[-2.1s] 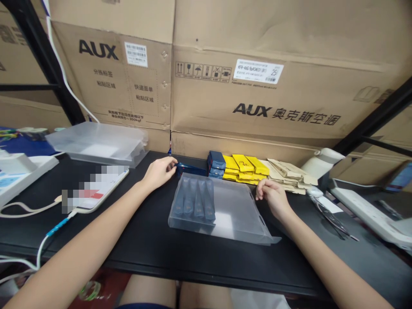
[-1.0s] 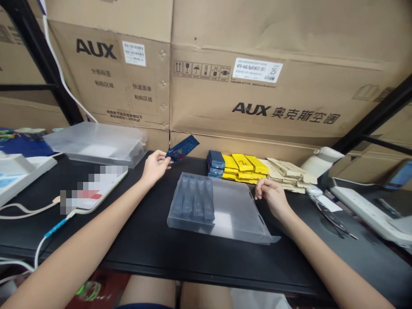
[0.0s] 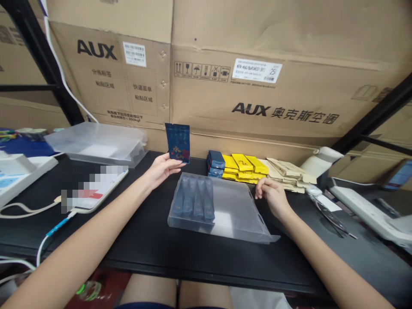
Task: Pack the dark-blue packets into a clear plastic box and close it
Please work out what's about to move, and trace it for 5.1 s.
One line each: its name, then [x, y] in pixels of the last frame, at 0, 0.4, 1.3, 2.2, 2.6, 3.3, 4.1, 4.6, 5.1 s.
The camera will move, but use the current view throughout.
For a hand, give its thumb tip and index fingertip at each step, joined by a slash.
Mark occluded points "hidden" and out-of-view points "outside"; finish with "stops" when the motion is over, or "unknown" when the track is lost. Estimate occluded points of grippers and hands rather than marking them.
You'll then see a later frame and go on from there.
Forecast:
dark-blue packet: [178, 142] [176, 145] [183, 151] [191, 153] [216, 176] [225, 193] [226, 189] [231, 185] [251, 179]
left hand: [181, 163]/[180, 158] [185, 166]/[183, 160] [186, 161]/[186, 159] [194, 165]/[191, 159] [212, 198]/[214, 184] [212, 191]/[217, 187] [211, 193]/[215, 182] [210, 187]/[209, 179] [207, 194]/[209, 180]
right hand: [259, 188]/[259, 189] [259, 188]/[259, 189] [259, 188]/[258, 189] [258, 188]/[258, 190] [258, 181]/[259, 178] [253, 184]/[244, 174] [240, 191]/[238, 185] [245, 186]/[246, 170] [262, 174]/[262, 172]

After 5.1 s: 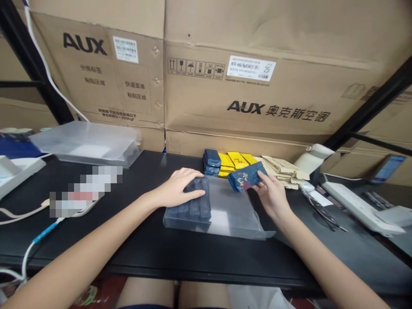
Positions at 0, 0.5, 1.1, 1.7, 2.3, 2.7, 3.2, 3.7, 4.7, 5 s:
dark-blue packet: [247, 177] [255, 185] [254, 192] [263, 217] [262, 217] [262, 218] [260, 216] [256, 210] [230, 202] [232, 205]
left hand: [204, 192]/[205, 179] [201, 193]/[200, 176] [200, 193]/[196, 169] [200, 193]/[197, 169] [200, 193]/[197, 170] [200, 193]/[198, 171] stops
right hand: [257, 171]/[258, 170] [256, 172]/[257, 173] [251, 175]/[251, 178] [251, 202]/[248, 198] [246, 201]/[240, 196] [246, 203]/[239, 197] [251, 198]/[246, 193] [245, 196]/[243, 192] [241, 201]/[239, 195] [243, 201]/[239, 195]

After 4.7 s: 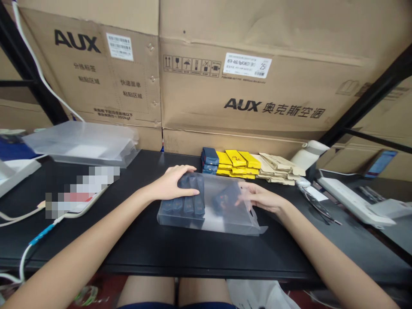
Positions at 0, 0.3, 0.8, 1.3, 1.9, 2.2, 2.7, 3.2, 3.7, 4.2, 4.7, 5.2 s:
dark-blue packet: [228, 198] [231, 202] [232, 205] [223, 209] [212, 209] stops
clear plastic box: [209, 203] [209, 203] [210, 204] [214, 210] [221, 217] stops
left hand: [198, 192]/[197, 171] [199, 192]/[198, 171] [199, 192]/[198, 172] [203, 196]/[202, 174] [207, 200]/[207, 178] stops
right hand: [239, 197]/[237, 192] [241, 197]/[237, 192] [242, 200]/[232, 191] [230, 202]/[230, 197] [218, 206]/[215, 201] [216, 209]/[214, 199] [215, 212]/[213, 195] [215, 212]/[213, 194] [215, 212]/[213, 195] [215, 213]/[213, 195] [216, 216]/[215, 201] [216, 234]/[214, 208]

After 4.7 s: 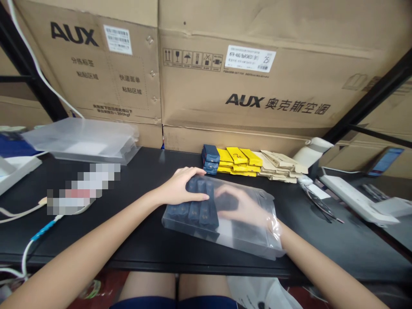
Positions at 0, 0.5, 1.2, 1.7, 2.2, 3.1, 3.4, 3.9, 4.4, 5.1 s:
right hand: [217, 214]/[216, 198] [216, 232]/[214, 206] [215, 235]/[212, 212] [214, 237]/[207, 212] [215, 240]/[208, 211] [217, 239]/[208, 212] [218, 238]/[210, 214] [214, 233]/[206, 213] [216, 233]/[206, 213] [215, 232]/[210, 224]

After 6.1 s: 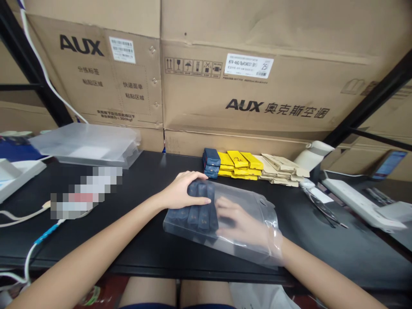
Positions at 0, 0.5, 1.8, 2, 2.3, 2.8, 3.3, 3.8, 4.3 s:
right hand: [212, 232]/[209, 224] [213, 232]/[204, 220] [214, 236]/[210, 225] [215, 235]/[214, 227] [214, 231]/[218, 229] stops

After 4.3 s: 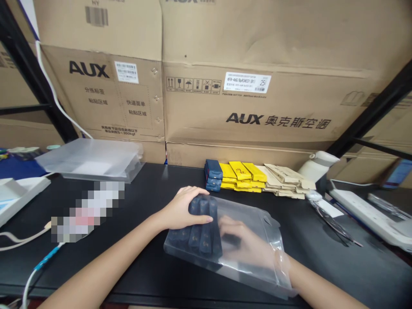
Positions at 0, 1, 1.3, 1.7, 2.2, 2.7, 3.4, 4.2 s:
dark-blue packet: [216, 228] [205, 213] stops
clear plastic box: [226, 243] [211, 220] stops
dark-blue packet: [214, 167] [214, 167] [214, 167] [214, 167] [213, 166] [214, 163] [256, 183] [245, 190]
left hand: [211, 220]/[210, 196] [199, 206]/[197, 187] stops
right hand: [218, 257]/[221, 248] [259, 194]/[255, 197] [233, 182]/[228, 179] [215, 176]/[211, 168] [216, 171]/[213, 165] [218, 165]/[212, 160] [268, 180]/[264, 178] [257, 184]/[256, 183]

